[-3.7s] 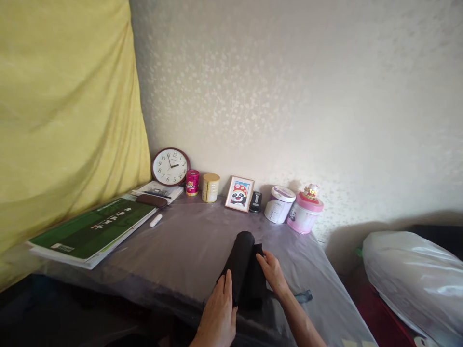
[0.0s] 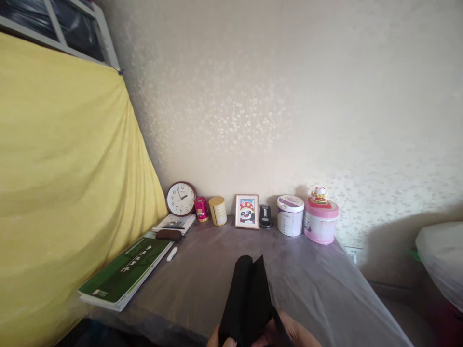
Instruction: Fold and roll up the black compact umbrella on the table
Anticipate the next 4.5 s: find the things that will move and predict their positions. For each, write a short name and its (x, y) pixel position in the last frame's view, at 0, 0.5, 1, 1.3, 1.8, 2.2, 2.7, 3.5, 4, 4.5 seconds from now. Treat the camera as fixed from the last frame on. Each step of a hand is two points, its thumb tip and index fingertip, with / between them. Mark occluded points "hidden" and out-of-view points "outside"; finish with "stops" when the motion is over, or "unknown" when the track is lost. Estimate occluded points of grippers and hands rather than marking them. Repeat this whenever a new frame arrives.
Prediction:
black compact umbrella: (244, 301) (250, 309) (249, 308) (247, 305) (243, 305) (240, 308) (240, 305) (246, 305) (248, 305) (249, 304)
right hand: (253, 332)/(250, 316) (279, 283)/(274, 289) (268, 283)/(267, 280) (246, 270)/(247, 269) (239, 286)/(233, 280) (238, 318)/(224, 287) (229, 318)/(222, 297) (234, 271)/(232, 280) (274, 262)/(272, 264) (266, 286)/(268, 281)

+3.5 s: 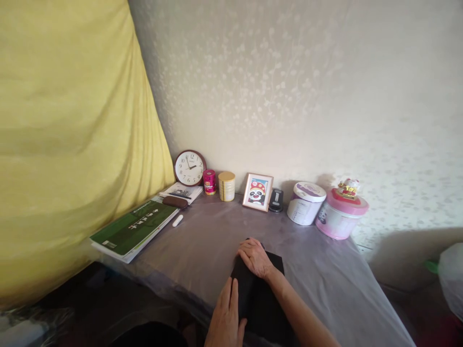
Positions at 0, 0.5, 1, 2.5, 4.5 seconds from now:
left hand: (238, 322)/(236, 282) (237, 322)/(236, 282) (230, 336)/(233, 283) (225, 334)/(229, 287) (226, 330)/(228, 287)
right hand: (240, 251)/(236, 258) (283, 250)/(279, 250) (272, 272)/(273, 266) (237, 274)/(230, 274) (248, 266)/(250, 255)

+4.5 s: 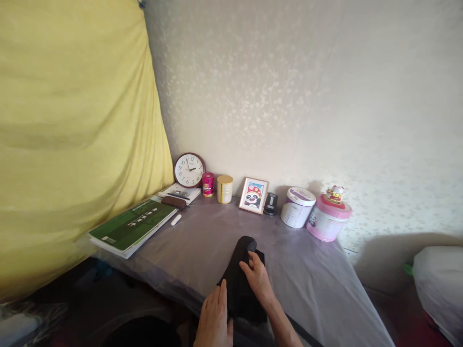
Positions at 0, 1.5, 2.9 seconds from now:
right hand: (243, 261)/(246, 252) (234, 260)/(227, 261) (264, 271)/(262, 269)

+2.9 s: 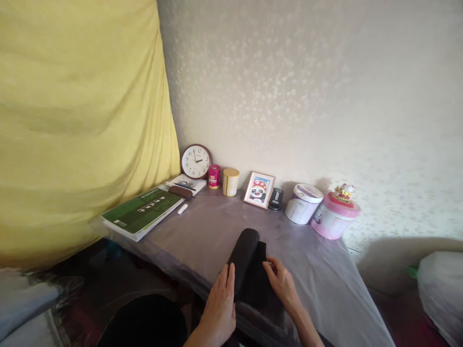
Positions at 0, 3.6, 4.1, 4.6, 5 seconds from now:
black compact umbrella: (245, 268) (278, 252) (281, 261) stops
right hand: (267, 262)/(265, 261) (289, 240)/(283, 236) (291, 243)/(276, 246) (289, 245)/(280, 248) (284, 247)/(278, 249)

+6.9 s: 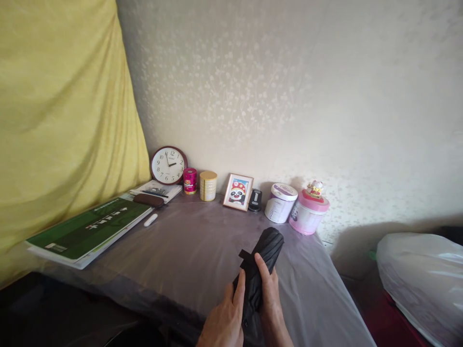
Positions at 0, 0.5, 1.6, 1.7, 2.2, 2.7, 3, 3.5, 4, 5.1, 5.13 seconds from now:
black compact umbrella: (258, 271) (251, 274) (244, 279) (245, 279) (243, 284) (242, 286) (242, 288) (245, 288) (247, 289) (244, 288) (243, 288)
left hand: (230, 327)/(242, 271) (242, 314)/(236, 265) (228, 321)/(243, 288) (228, 324)/(243, 288) (226, 340)/(233, 288) outside/(227, 293) outside/(229, 296) (210, 346)/(232, 298) outside/(229, 295) (217, 330)/(221, 288) (215, 326)/(217, 287)
right hand: (258, 256)/(256, 253) (255, 264)/(255, 259) (248, 280)/(245, 287) (246, 275)/(242, 282) (245, 261)/(243, 261) (241, 277)/(234, 267) (251, 280)/(247, 274) (256, 287)/(252, 272) (281, 300)/(277, 293) (286, 301)/(282, 295) (286, 301)/(281, 295)

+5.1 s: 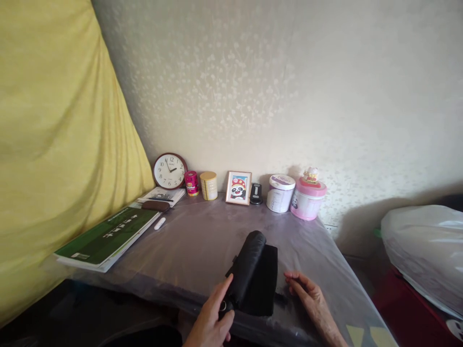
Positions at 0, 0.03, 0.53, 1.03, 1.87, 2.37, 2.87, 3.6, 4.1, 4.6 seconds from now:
black compact umbrella: (250, 273) (249, 273) (243, 268) (234, 254) (243, 267) (243, 264) (248, 269) (257, 280) stops
left hand: (229, 310)/(230, 275) (227, 306)/(226, 274) (207, 309)/(225, 265) (217, 295)/(215, 268) (212, 327)/(214, 311) (224, 310)/(228, 294) (233, 311)/(231, 276) (236, 324)/(239, 281) (235, 315)/(245, 290) unknown

